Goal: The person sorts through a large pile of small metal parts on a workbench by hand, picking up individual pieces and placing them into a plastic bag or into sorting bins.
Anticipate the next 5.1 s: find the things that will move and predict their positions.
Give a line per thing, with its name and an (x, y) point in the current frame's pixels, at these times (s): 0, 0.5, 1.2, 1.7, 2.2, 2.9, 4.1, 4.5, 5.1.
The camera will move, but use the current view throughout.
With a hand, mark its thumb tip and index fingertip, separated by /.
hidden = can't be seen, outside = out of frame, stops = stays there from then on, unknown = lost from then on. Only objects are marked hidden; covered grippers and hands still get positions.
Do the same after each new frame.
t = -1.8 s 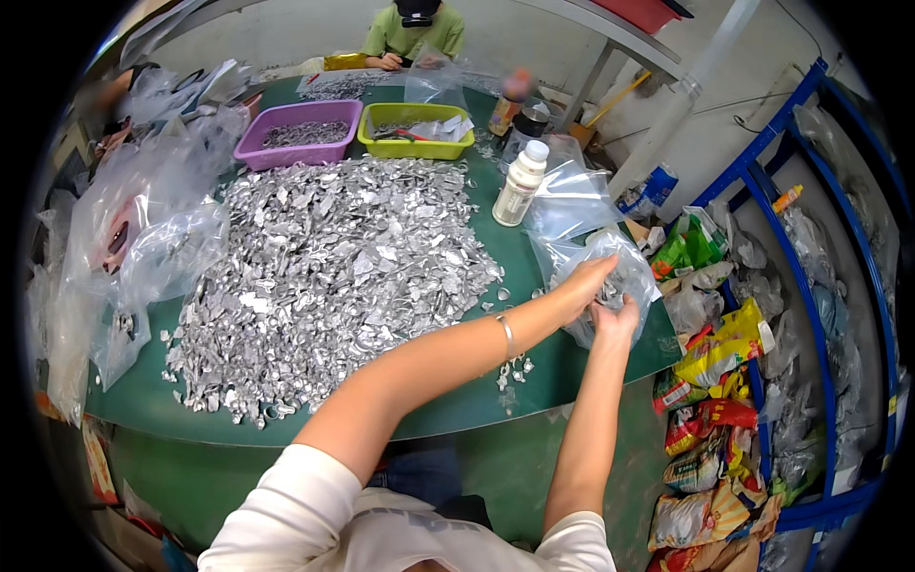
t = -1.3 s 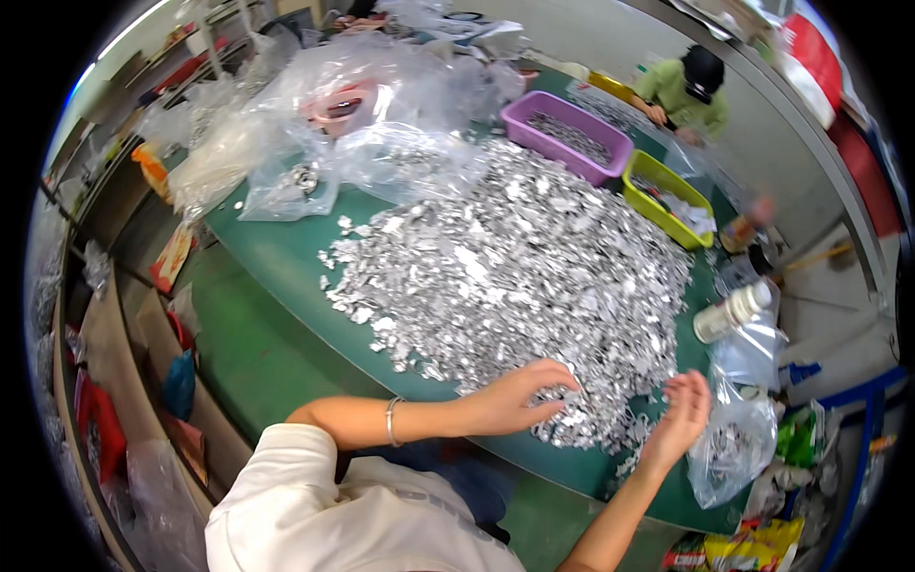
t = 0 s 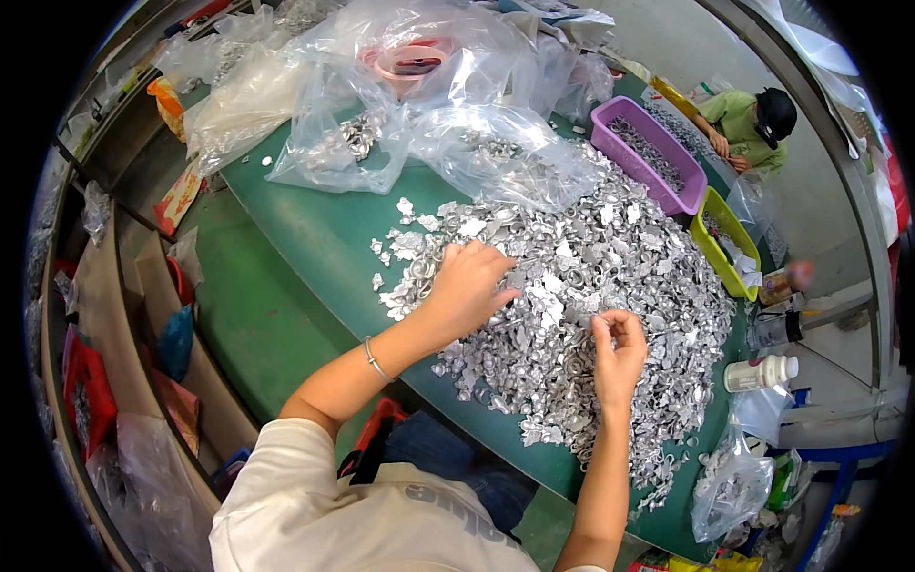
flat silver metal pieces: hidden hidden (547, 305) (564, 376) (543, 394) hidden (493, 348) (492, 347) (490, 360)
left hand: (511, 293)/(511, 272) (518, 292)/(518, 270) (528, 305)/(539, 297) (543, 364)/(557, 344) (498, 337)/(520, 348) (480, 267)/(490, 248) (506, 306)/(532, 331) (496, 318)/(526, 318) (480, 313)/(527, 327)
right hand: (592, 320)/(597, 317) (560, 313)/(566, 314) (551, 317)/(553, 303) (570, 361)/(560, 364) (549, 369)/(551, 362) (538, 277)/(543, 266) (525, 330)/(528, 319) (569, 320)/(572, 308) (548, 314)/(554, 301)

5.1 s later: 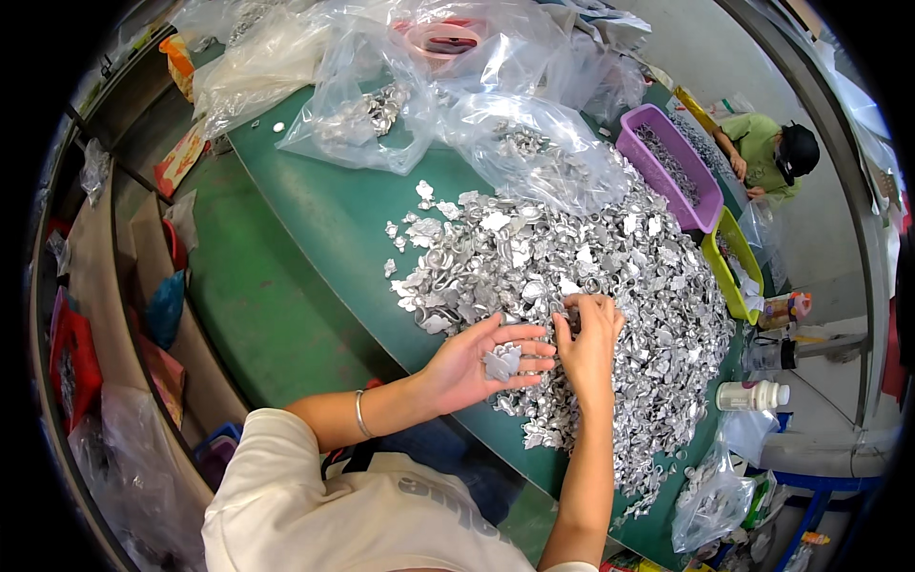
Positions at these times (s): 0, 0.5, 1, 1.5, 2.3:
left hand: (497, 312)/(542, 331) (496, 336)/(514, 340) (524, 332)/(531, 312) (544, 329)/(544, 318) (506, 364)/(517, 373)
right hand: (561, 317)/(569, 306) (560, 360)/(560, 349) (561, 342)/(566, 329) (562, 358)/(574, 343) (598, 353)/(601, 355)

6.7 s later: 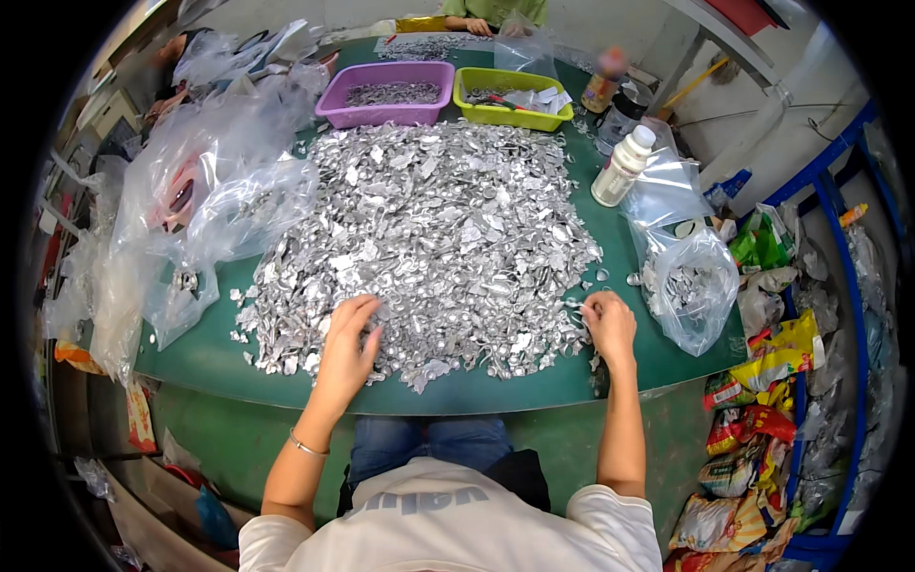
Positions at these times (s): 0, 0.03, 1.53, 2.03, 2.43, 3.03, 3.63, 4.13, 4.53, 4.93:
handful of small metal rings: hidden hidden (638, 321) (621, 318) (618, 335) (623, 335) (604, 315) (504, 365) (500, 337) (499, 299)
left hand: (378, 332)/(379, 306) (381, 331)/(383, 304) (439, 336)/(455, 335) (457, 353)/(468, 353) (470, 366)/(474, 368) (472, 370)/(477, 371) (475, 370)/(479, 370) (480, 347)/(512, 353) (465, 323)/(490, 315) (479, 327)/(446, 277)
right hand: (586, 307)/(592, 305) (590, 304)/(596, 304) (638, 302)/(640, 301) (600, 316)/(608, 318) (601, 337)/(612, 325) (617, 305)/(619, 316) (594, 318)/(600, 316) (490, 371)/(484, 348) (472, 336)/(477, 323) (518, 270)/(502, 261)

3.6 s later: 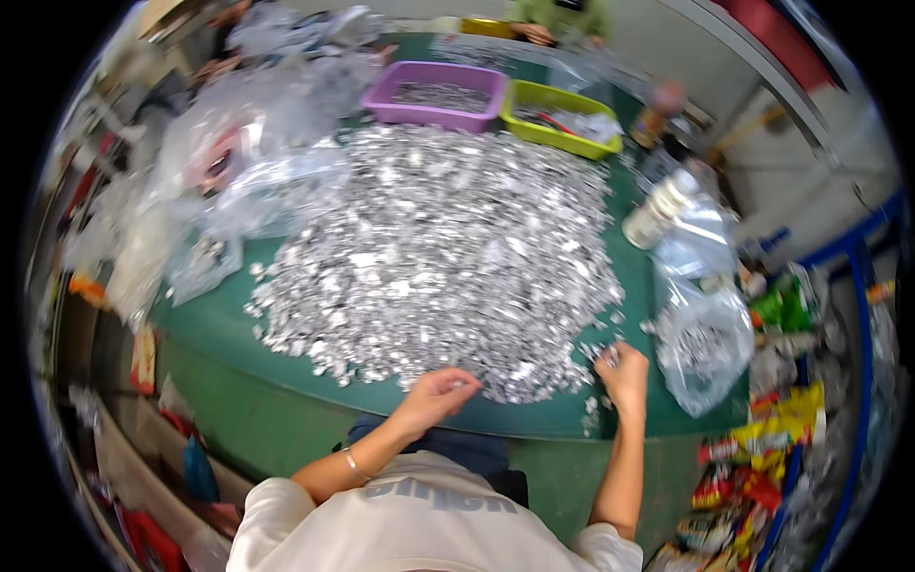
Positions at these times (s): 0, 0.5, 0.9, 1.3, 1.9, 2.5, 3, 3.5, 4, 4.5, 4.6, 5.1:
handful of small metal rings: (613, 357) (502, 389) (503, 362) (511, 323) (530, 345) (538, 363) (536, 368) (532, 368) (523, 372) (534, 366) (544, 355) outside
left hand: (473, 388)/(477, 388) (483, 367)/(512, 379) (472, 341)/(499, 337) (483, 350)/(462, 293) outside outside outside unknown
right hand: (602, 359)/(609, 358) (487, 392)/(485, 369) (476, 356)/(484, 344) (535, 299)/(521, 287) (540, 306)/(533, 297) (546, 327)/(538, 319) (543, 331)/(537, 325) (539, 332)/(532, 325) (530, 334)/(524, 325) (542, 330)/(540, 312) (553, 318)/(552, 299) outside

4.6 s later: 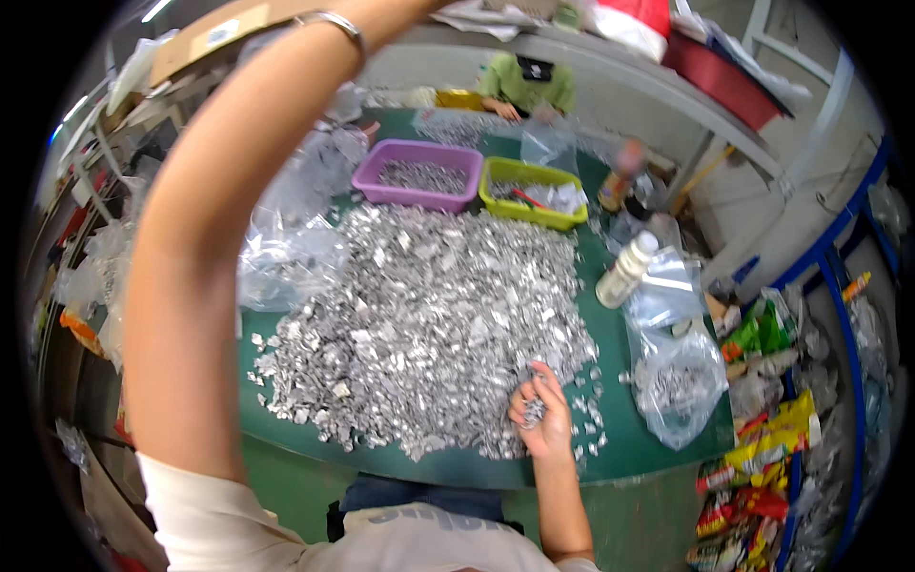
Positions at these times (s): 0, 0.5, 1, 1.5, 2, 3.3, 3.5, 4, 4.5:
large clear plastic bag: hidden outside (566, 2) (499, 357) (471, 371) (429, 358) (443, 364) (454, 316) (506, 373)
handful of small metal rings: (532, 412) (579, 29) (783, 62) (581, 365) hidden (531, 420) (522, 434) (593, 426) (640, 448)
left hand: outside outside (408, 7)/(391, 6) (455, 385)/(413, 337) (407, 395)/(434, 382) (465, 423)/(475, 409) (471, 433)/(484, 413) (475, 358)/(443, 367) (480, 325)/(487, 298)
right hand: (538, 379)/(535, 362) (540, 0)/(547, 6) unknown

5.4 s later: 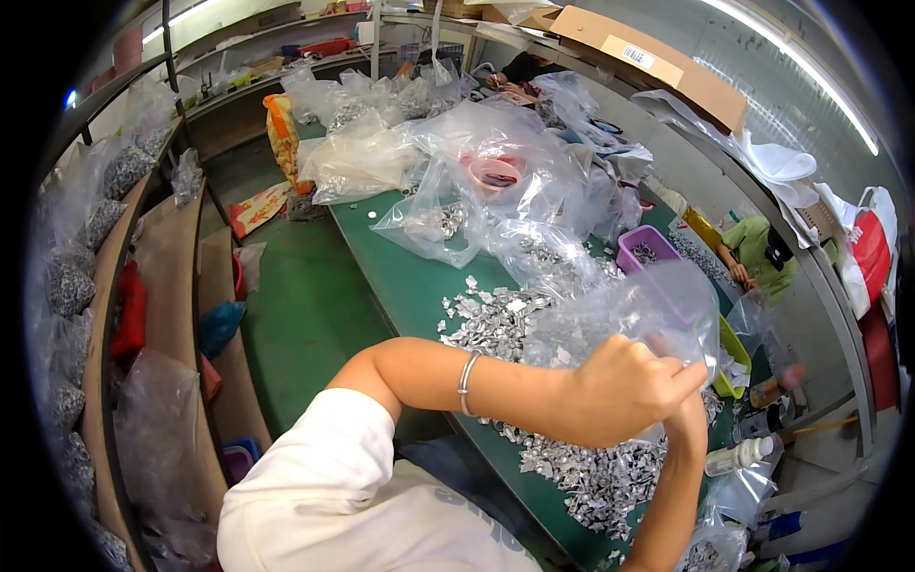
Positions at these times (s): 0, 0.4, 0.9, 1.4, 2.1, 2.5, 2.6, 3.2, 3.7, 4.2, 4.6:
large clear plastic bag: (629, 322) (667, 294) (665, 366) (637, 367) (646, 333) (675, 348) (669, 349) (694, 258) (619, 266) (631, 265) (631, 265)
left hand: (657, 394)/(687, 374) (688, 371)/(719, 349) (681, 343)/(677, 365) (568, 298)/(576, 315) (657, 277)/(645, 286) (652, 272)/(629, 278) (643, 227)/(627, 240) (697, 201)/(687, 205) (594, 238)/(592, 223) (548, 400)/(559, 384) (562, 399)/(568, 389)
right hand: (641, 350)/(639, 354) (659, 293)/(648, 288) (712, 411)/(766, 409) (688, 428)/(689, 420) (678, 392)/(687, 386) (734, 389)/(730, 381) (721, 388)/(712, 388) (745, 238)/(743, 244) (643, 292)/(681, 269) (610, 460)/(619, 454) (610, 455)/(621, 449)

